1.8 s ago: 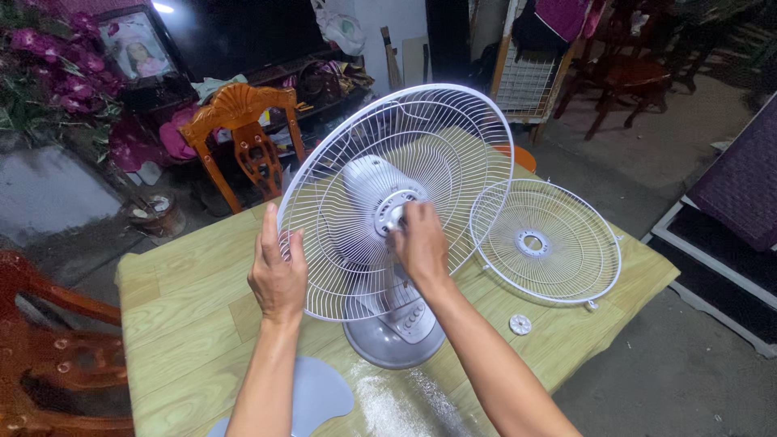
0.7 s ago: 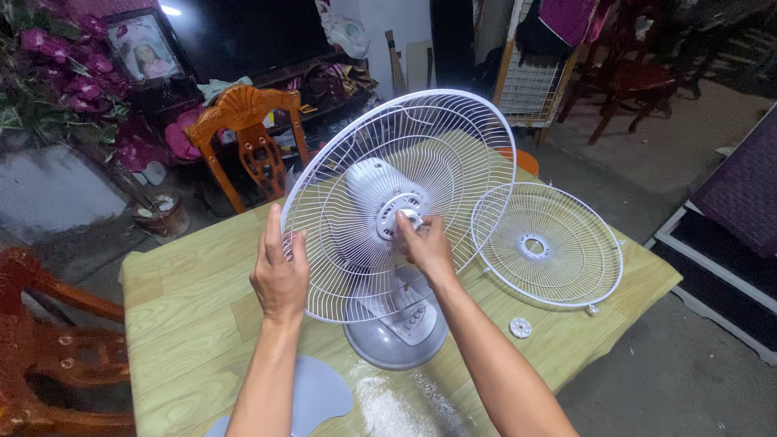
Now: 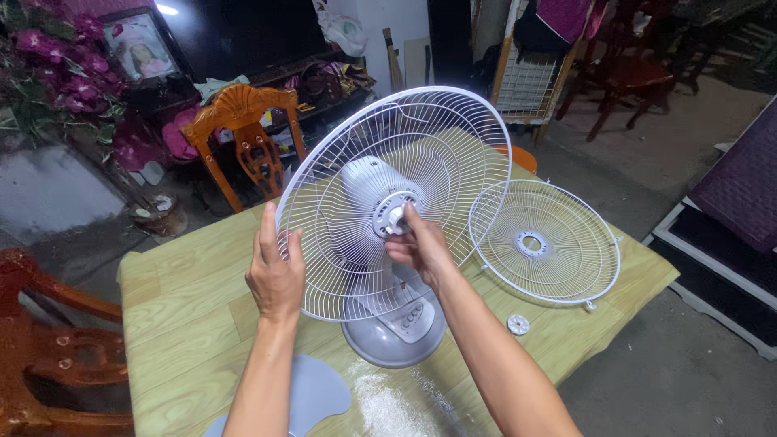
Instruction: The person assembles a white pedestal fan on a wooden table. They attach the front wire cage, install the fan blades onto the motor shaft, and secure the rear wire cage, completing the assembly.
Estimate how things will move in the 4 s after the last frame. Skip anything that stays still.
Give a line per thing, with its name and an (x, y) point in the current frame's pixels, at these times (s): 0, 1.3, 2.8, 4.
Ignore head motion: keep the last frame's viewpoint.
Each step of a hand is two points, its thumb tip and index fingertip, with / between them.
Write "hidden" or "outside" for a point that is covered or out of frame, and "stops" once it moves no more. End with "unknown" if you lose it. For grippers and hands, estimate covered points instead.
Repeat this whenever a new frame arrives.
right hand: (408, 204)/(396, 225) (379, 231)/(418, 199) (400, 216)/(424, 216) (392, 229)/(415, 221)

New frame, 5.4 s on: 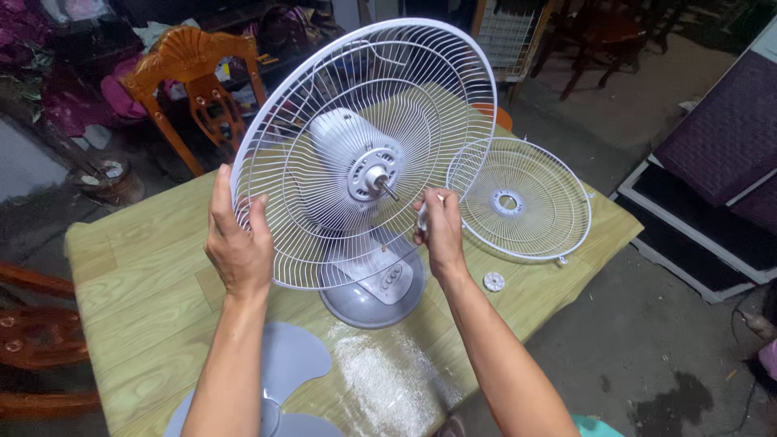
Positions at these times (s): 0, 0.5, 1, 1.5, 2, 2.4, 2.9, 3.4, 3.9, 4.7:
white rear wire fan cage with handle: (369, 168) (380, 170) (385, 193) (322, 290) (237, 310) (184, 275) (196, 269) (206, 277) (206, 270) (206, 270)
white plastic ring lock nut: (422, 216) (481, 187) (495, 196) (443, 248) (366, 250) (306, 223) (299, 235) (306, 251) (308, 289) (306, 294)
left hand: (263, 198)/(221, 173) (271, 204)/(230, 180) (266, 259)/(226, 261) (188, 414)/outside outside (82, 354)/(5, 357) (117, 316)/(75, 313) (153, 325)/(99, 318) (255, 316)/(245, 293) (281, 308)/(270, 281)
right hand: (432, 194)/(428, 196) (474, 184)/(475, 171) (488, 188)/(488, 182) (434, 240)/(429, 235) (356, 246)/(351, 240) (298, 225)/(297, 218) (295, 241)/(297, 231) (295, 251)/(297, 243) (302, 299)/(311, 276) (301, 300)/(307, 284)

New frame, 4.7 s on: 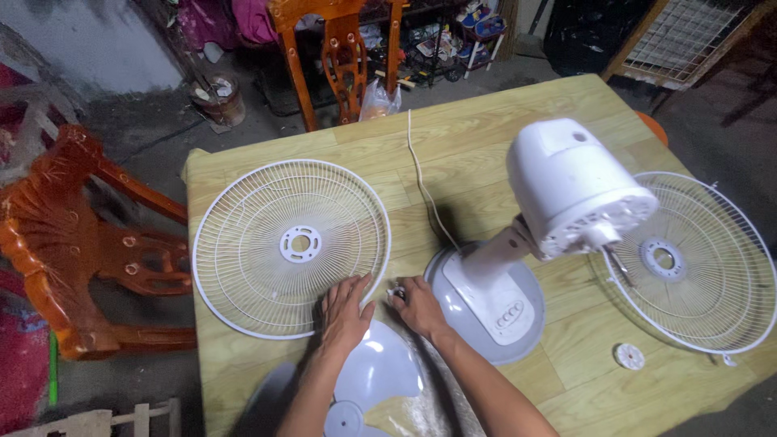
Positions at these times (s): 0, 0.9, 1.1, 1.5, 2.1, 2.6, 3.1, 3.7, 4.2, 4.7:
white rear wire fan cage with handle: (299, 245) (299, 245) (299, 245) (299, 245) (299, 245) (299, 245) (299, 245) (299, 245) (294, 240) (280, 206)
left hand: (373, 306)/(368, 274) (544, 298)/(541, 269) (574, 304)/(571, 271) (600, 312)/(593, 278) (594, 328)/(592, 298) (548, 354)/(531, 322) (411, 362)/(388, 339) (251, 304)/(217, 289) (215, 277)/(193, 283) (155, 267)/(116, 269)
right hand: (392, 301)/(399, 283) (537, 297)/(527, 286) (570, 289)/(560, 279) (628, 289)/(626, 279) (612, 313)/(610, 309) (550, 332)/(542, 325) (440, 324)/(435, 315) (371, 222)/(381, 201) (374, 197)/(382, 199) (401, 179)/(411, 175)

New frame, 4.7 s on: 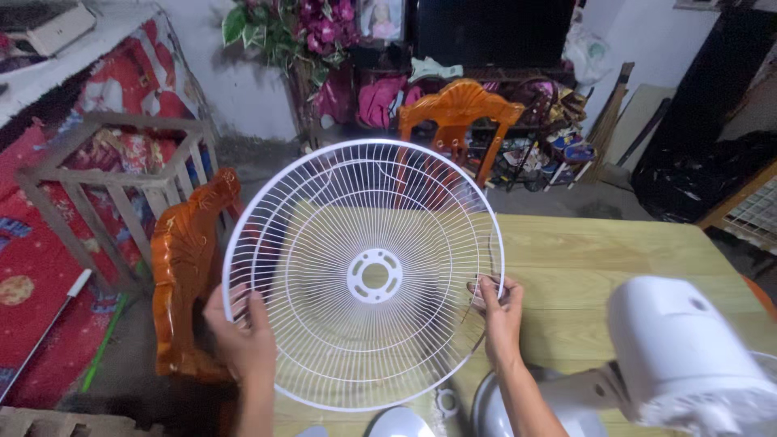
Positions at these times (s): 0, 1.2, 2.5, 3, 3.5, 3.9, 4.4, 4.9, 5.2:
white rear wire fan cage with handle: (373, 276) outside (705, 380) (695, 373) (685, 370) (686, 370) (696, 372) stops
left hand: (256, 298)/(227, 290) outside (512, 336)/(497, 323) (502, 330)/(486, 318) (524, 330)/(507, 317) (532, 325)/(522, 315) (527, 325)/(516, 318) stops
right hand: (486, 282)/(494, 281) outside outside outside outside outside (652, 407)/(726, 385) (649, 390)/(730, 382) (651, 385)/(728, 380)

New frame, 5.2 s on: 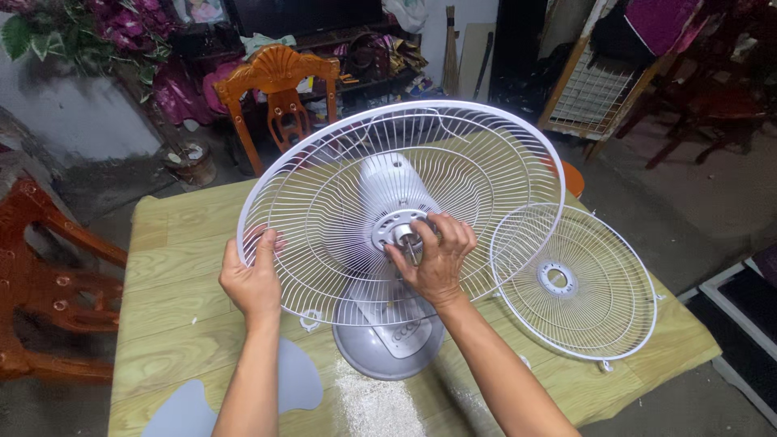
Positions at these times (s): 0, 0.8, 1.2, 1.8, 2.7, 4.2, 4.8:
left hand: (269, 233)/(262, 229) (268, 235)/(262, 230) (278, 233)/(267, 223) (272, 235)/(263, 225) (275, 241)/(266, 233) (279, 237)/(270, 228) (285, 232)/(278, 232)
right hand: (386, 247)/(415, 222) (386, 249)/(420, 219) (389, 249)/(423, 216) (396, 267)/(431, 245) (403, 261)/(438, 236) (406, 243)/(415, 213) (302, 344)/(299, 332)

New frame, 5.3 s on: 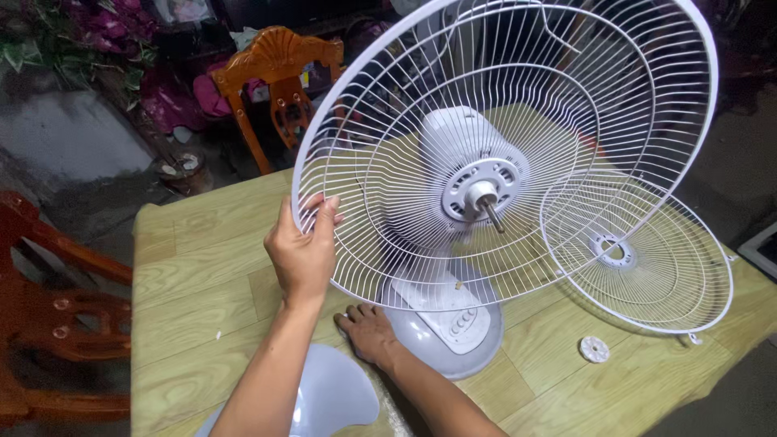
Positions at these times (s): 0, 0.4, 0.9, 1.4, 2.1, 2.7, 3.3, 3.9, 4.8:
white rear wire fan cage with handle: (486, 177) (480, 182) (456, 176) (448, 180) (465, 180) stops
white plastic ring lock nut: (353, 327) (351, 340) (460, 310) (516, 267) (497, 235) (486, 226) (468, 201) stops
left hand: (332, 201)/(322, 197) (332, 209)/(323, 208) (325, 205)/(312, 202) (318, 214)/(303, 209) (327, 213)/(314, 215) stops
right hand: (359, 336)/(341, 316) (367, 350)/(354, 325) (470, 333)/(469, 295) (515, 291)/(544, 251) (485, 256)/(526, 215) (472, 245)/(511, 207) (456, 225)/(492, 188) (454, 224)/(481, 185) (447, 212)/(491, 210)

